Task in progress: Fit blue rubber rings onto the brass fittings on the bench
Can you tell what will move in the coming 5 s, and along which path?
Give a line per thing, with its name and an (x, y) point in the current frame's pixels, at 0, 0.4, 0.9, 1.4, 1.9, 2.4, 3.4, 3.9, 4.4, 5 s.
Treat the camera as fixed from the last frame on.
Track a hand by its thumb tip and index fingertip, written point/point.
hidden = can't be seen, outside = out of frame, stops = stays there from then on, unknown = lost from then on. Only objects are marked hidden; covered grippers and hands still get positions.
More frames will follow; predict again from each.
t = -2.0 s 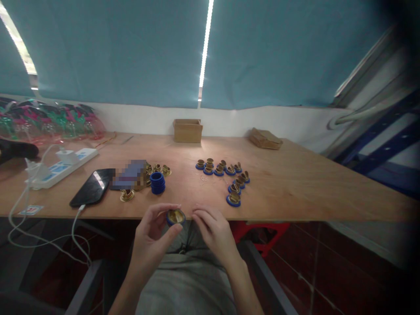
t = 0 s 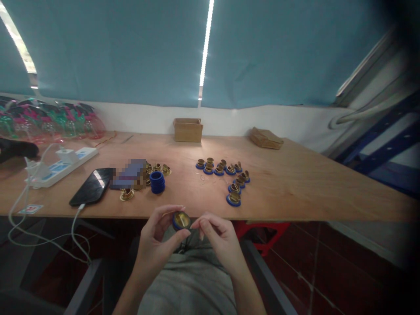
brass fitting with blue rubber ring: (182, 221) (184, 222) (184, 223) (182, 222) (183, 223) (183, 223) (184, 229) stops
thin wire spring: (195, 229) (195, 229) (196, 219) (196, 219) (198, 221) (197, 219) (192, 222) hidden hidden hidden
left hand: (187, 230)/(179, 210) (188, 231)/(181, 211) (188, 230)/(181, 210) (188, 230)/(180, 210) (187, 230)/(179, 210) (189, 232)/(179, 209) (191, 236)/(185, 221) stops
right hand: (199, 218)/(190, 229) (199, 221)/(193, 228) (203, 220)/(198, 220) (207, 213)/(198, 221) (204, 216)/(198, 216) (205, 218)/(202, 221) (198, 218)/(195, 226) (194, 220)/(190, 226) (192, 222)/(188, 227) (194, 224)/(193, 231)

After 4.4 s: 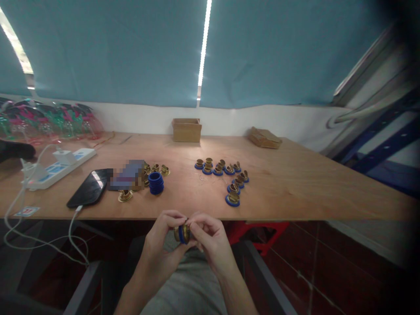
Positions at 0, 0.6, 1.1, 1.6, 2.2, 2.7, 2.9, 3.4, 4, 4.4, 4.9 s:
brass fitting with blue rubber ring: (182, 233) (183, 232) (185, 235) (187, 236) (187, 234) (188, 234) (188, 233) (188, 232) (182, 224) (184, 227) (184, 228)
left hand: (190, 238)/(184, 225) (189, 236)/(183, 225) (186, 235)/(189, 228) (184, 234)/(190, 227) (184, 233)/(191, 227) (186, 233)/(192, 228) (185, 233)/(192, 226) (187, 234)/(193, 226) (184, 230)/(185, 214) (186, 234)/(189, 217) (187, 235)/(189, 217)
right hand: (191, 223)/(187, 228) (192, 225)/(192, 232) (193, 232)/(198, 236) (191, 232)/(197, 237) (191, 228)/(196, 234) (192, 228)/(196, 233) (191, 227)/(196, 233) (191, 224)/(195, 231) (191, 215)/(190, 220) (190, 217)/(191, 227) (189, 217)/(191, 228)

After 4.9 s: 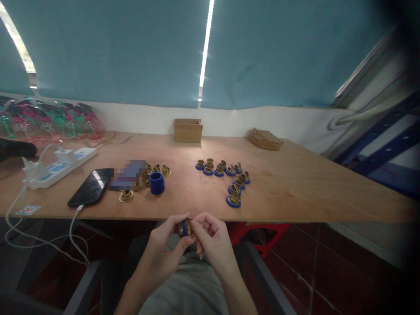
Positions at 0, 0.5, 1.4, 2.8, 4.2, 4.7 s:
brass fitting with blue rubber ring: (184, 228) (185, 229) (186, 232) (213, 198) (218, 188) (218, 188)
blue rubber ring: (157, 176) (157, 176) (157, 176) (157, 176) (154, 176) (118, 189)
left hand: (187, 235)/(190, 218) (188, 235)/(191, 218) (194, 245)/(188, 221) (178, 227)/(187, 219) (160, 175)/(158, 169) (123, 189)/(118, 181)
right hand: (190, 217)/(192, 228) (189, 217)/(192, 229) (188, 221)/(195, 226) (213, 195)/(214, 200) (196, 198)/(191, 197) (192, 200)/(187, 201)

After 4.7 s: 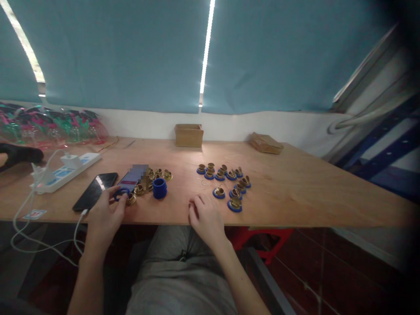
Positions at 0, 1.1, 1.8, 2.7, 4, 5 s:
blue rubber ring: (122, 194) (183, 216) (188, 217) (187, 222) (187, 231) (190, 229)
brass fitting: (130, 199) (184, 214) (189, 219) (187, 224) (187, 233) (191, 230)
left hand: (127, 194)/(121, 185) (184, 220)/(184, 208) (186, 230)/(186, 212) (181, 224)/(185, 215) (182, 226)/(185, 229) (186, 235)/(188, 215)
right hand: (193, 205)/(189, 206) (192, 218)/(187, 212) (194, 225)/(186, 224) (197, 234)/(193, 222) (194, 226)/(187, 225) (197, 229)/(197, 243)

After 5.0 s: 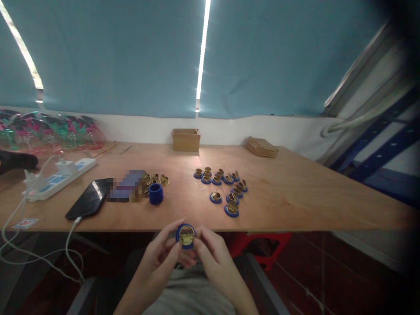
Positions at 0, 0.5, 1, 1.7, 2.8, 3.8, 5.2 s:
blue rubber ring: (186, 235) (186, 236) (185, 230) (174, 227) (168, 226) (171, 228) (178, 243)
brass fitting: (186, 236) (186, 239) (185, 237) (174, 226) (168, 224) (170, 226) (180, 243)
thin wire spring: hidden hidden hidden (200, 209) (188, 218) (185, 231) (191, 248)
left hand: (182, 241)/(184, 221) (179, 238)/(190, 229) (178, 233)/(189, 231) (180, 233)/(172, 212) (173, 231)/(168, 214) (173, 230)/(172, 214) (184, 257)/(171, 224)
right hand: (193, 235)/(193, 250) (194, 236)/(191, 251) (195, 234)/(186, 238) (202, 216)/(194, 207) (194, 230)/(188, 216) (194, 229)/(189, 230) (216, 239)/(208, 258)

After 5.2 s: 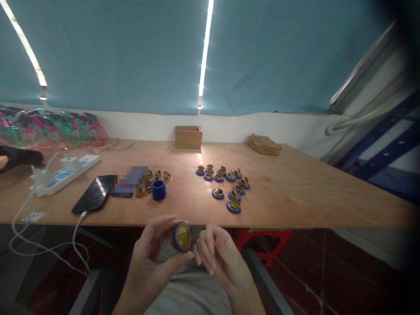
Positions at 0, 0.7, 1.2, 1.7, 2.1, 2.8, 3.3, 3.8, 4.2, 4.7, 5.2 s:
blue rubber ring: (181, 237) (188, 245) (188, 248) (185, 251) (182, 256) (182, 260) (191, 250) (190, 250) (185, 235) (211, 215) (220, 205)
brass fitting: (183, 237) (188, 245) (187, 248) (187, 251) (189, 254) (193, 250) (195, 247) (193, 249) (185, 234) (211, 214) (220, 202)
left hand: (188, 251)/(175, 219) (195, 260)/(189, 234) (191, 256)/(193, 234) (190, 257)/(199, 235) (186, 260)/(197, 246) (187, 259)/(197, 253) (201, 265)/(193, 225) (203, 266)/(197, 236) (188, 245)/(188, 223) (185, 236)/(183, 214) (163, 186)/(159, 178)
right hand: (220, 233)/(211, 252) (205, 229)/(200, 250) (195, 251)/(199, 253) (187, 256)/(201, 263) (191, 260)/(193, 274) (191, 259)/(190, 274) (191, 248)/(206, 246) (196, 239)/(203, 240) (200, 241)/(201, 229) (215, 216)/(213, 215) (224, 212)/(226, 206)

